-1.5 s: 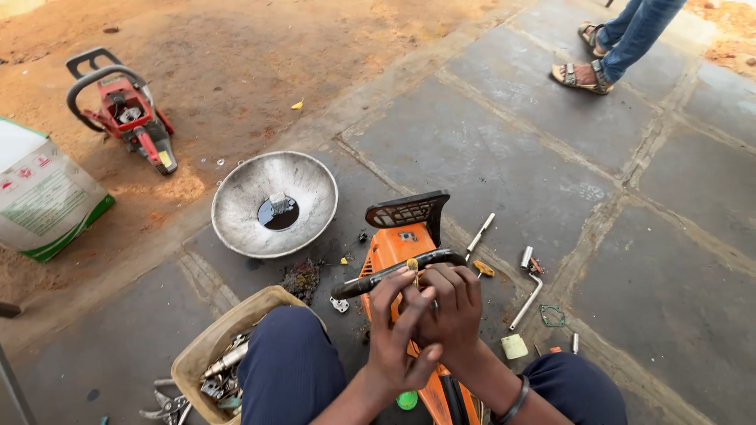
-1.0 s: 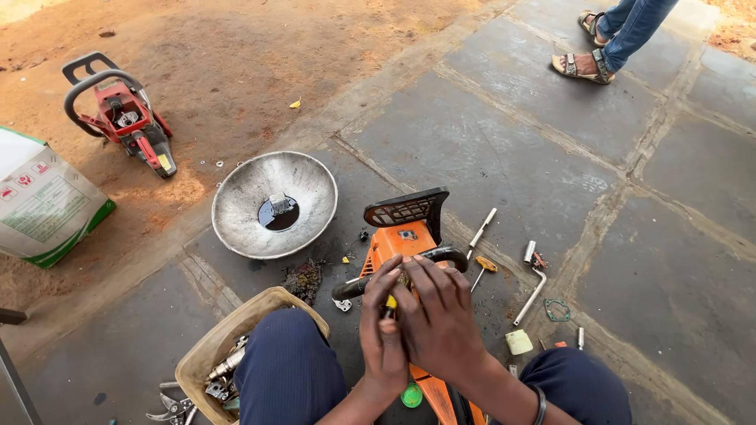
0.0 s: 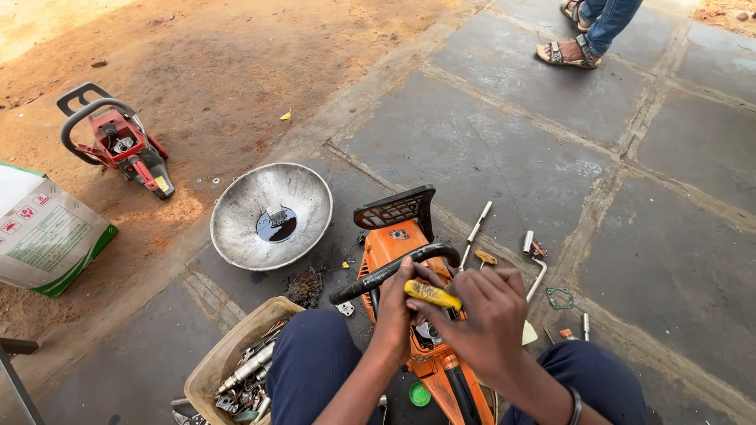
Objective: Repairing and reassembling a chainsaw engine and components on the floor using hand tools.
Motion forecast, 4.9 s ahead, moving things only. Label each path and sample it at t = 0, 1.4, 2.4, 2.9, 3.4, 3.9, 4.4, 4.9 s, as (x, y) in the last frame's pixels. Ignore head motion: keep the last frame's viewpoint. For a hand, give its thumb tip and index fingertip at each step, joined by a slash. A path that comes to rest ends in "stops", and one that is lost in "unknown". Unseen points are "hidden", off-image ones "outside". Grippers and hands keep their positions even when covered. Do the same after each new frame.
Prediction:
orange chainsaw: (408, 283) (408, 283) (401, 288) (416, 294) (415, 290) (415, 301) (421, 305) (413, 306)
yellow T-handle driver: (432, 295) (432, 306) (431, 310) (429, 312) (432, 311) (435, 311) (442, 306) (444, 305)
left hand: (407, 262)/(434, 285) (420, 266)/(440, 284) (412, 272)/(393, 252) (424, 276)/(400, 273) stops
right hand: (418, 308)/(451, 289) (444, 310)/(413, 287) (384, 317)/(399, 296) (391, 280)/(382, 275) (411, 291)/(421, 276) (393, 298)/(391, 280) (407, 278)/(418, 277) (396, 293)/(389, 275)

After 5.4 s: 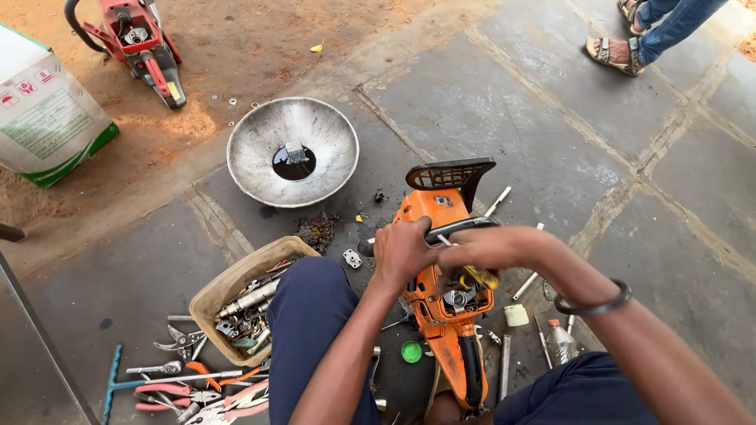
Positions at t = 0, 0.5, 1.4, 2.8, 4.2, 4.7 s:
orange chainsaw: (444, 272) (440, 248) (438, 265) (437, 258) (439, 229) (438, 232)
left hand: (453, 244)/(421, 237) (464, 233)/(423, 236) (443, 239)/(427, 235) (457, 236)/(428, 228) (429, 227)/(398, 226) (420, 226)/(400, 221)
right hand: (444, 262)/(456, 276) (548, 263)/(513, 239) (442, 254)/(449, 250) (453, 214)/(462, 210) outside outside

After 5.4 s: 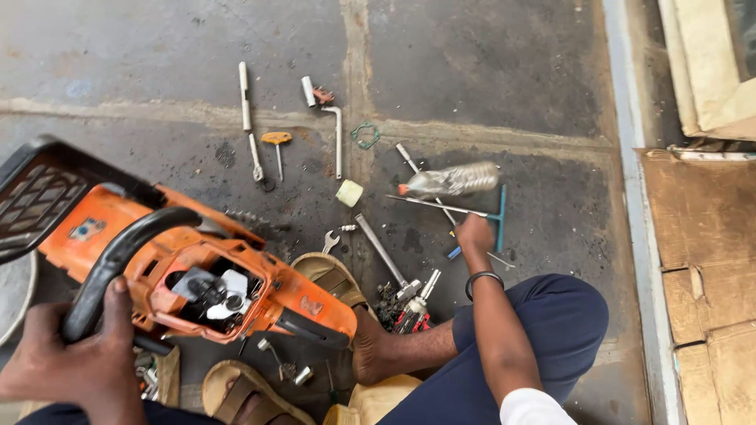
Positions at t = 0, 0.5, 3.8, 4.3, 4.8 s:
orange chainsaw: (159, 260) (162, 275) hidden hidden (209, 314)
clear plastic bottle with orange cap: (452, 181) (427, 162) stops
short dark metal rod: hidden hidden (319, 132) (318, 112) (306, 134)
left hand: (120, 306)/(100, 326) (114, 310)/(83, 339) unknown
right hand: (456, 228)/(467, 228) (387, 283)/(397, 272) (318, 136)/(323, 132) (316, 112)/(322, 109) (309, 139)/(301, 133)

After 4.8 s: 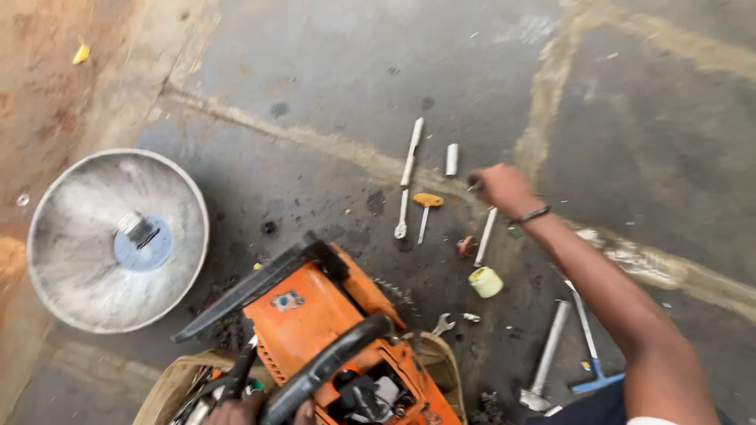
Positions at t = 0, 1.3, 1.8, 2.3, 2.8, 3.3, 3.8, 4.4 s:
orange chainsaw: (331, 348) (316, 342) (356, 312) (287, 350) (262, 373) (292, 311) (310, 348) (372, 346)
short dark metal rod: (475, 184) (508, 317) (568, 392) hidden hidden hidden hidden hidden
left hand: (307, 406)/(267, 396) (305, 311)/(261, 296) (347, 213)/(314, 210) (279, 316)/(226, 306) (346, 423)/(298, 404) outside/(339, 416) outside/(328, 424) outside
right hand: (477, 191)/(470, 181) (513, 339)/(509, 323) (575, 404)/(568, 387) outside/(534, 408) outside/(578, 392) (495, 388)/(492, 356) (332, 378)/(342, 321) (407, 392)/(425, 370)

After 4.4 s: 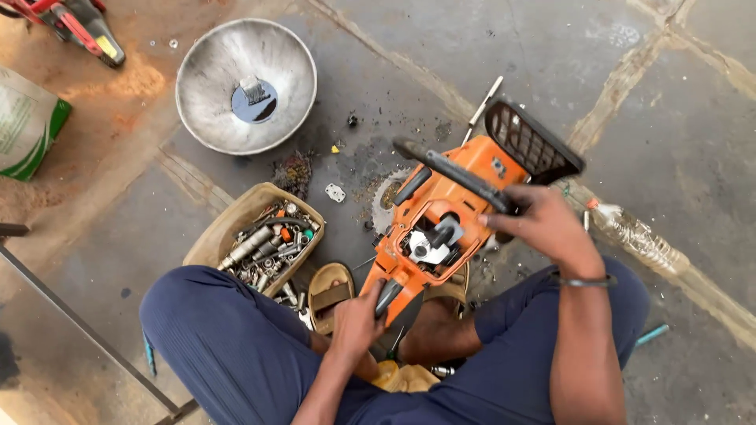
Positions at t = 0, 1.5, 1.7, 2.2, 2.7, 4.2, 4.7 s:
orange chainsaw: (455, 207) (448, 215) (447, 215) (450, 216) (451, 215) (417, 204) (410, 219)
yellow T-handle driver: hidden hidden hidden hidden hidden (450, 281) (722, 335)
left hand: (384, 313)/(381, 280) (374, 263)/(376, 270) (375, 262)/(378, 269) (376, 260)/(379, 267) (378, 262)/(380, 269) (332, 198)/(329, 176) (443, 192)/(409, 155)
right hand: (481, 218)/(494, 218) (466, 230)/(485, 226) (466, 229)/(487, 230) (471, 229)/(485, 227) (471, 230)/(484, 229) (418, 227)/(415, 222) (745, 309)/(710, 285)

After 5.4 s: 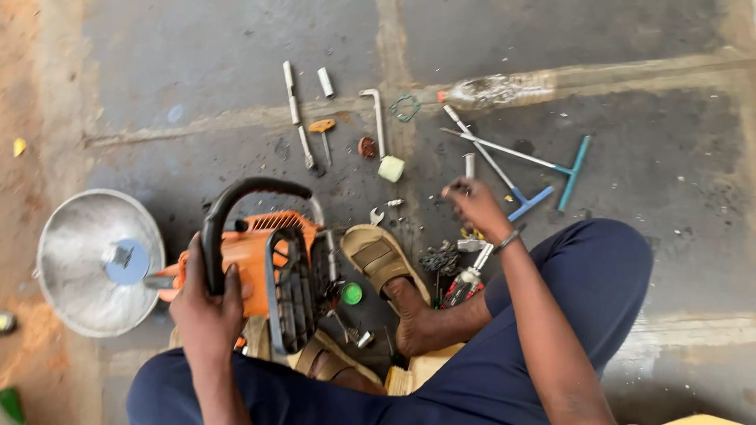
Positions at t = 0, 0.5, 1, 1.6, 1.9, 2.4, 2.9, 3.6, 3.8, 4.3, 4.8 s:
orange chainsaw: (246, 269) (239, 272) (216, 278) (224, 284) (224, 284) (240, 282) (235, 283) (238, 287) (238, 293) (236, 282) (222, 282)
yellow T-handle driver: (393, 264) (396, 248) stops
teal T-handle socket wrench: (526, 157) (526, 157) (506, 163) (502, 200) (457, 233) (442, 237) (442, 220) (450, 215) (453, 221) (429, 226) (431, 238)
short dark metal rod: (461, 189) hidden hidden (427, 143) stops
left hand: (231, 266)/(194, 234) (221, 266)/(181, 234) (196, 277)/(149, 239) (370, 384)/(360, 365) (365, 348)/(358, 326) (232, 250)/(184, 232) (217, 243)/(176, 228) (220, 253)/(188, 232) (218, 253)/(186, 226) (213, 246)/(184, 224) (202, 244)/(171, 219)
right hand: (450, 189)/(451, 190) (496, 186)/(513, 169) (539, 187)/(543, 179) (542, 194)/(532, 196) (500, 229)/(512, 228) (473, 228)/(489, 232) (473, 208)/(485, 207) (495, 178)/(505, 178) (510, 181)/(519, 194) (514, 244)/(499, 240) (519, 202)/(503, 201)

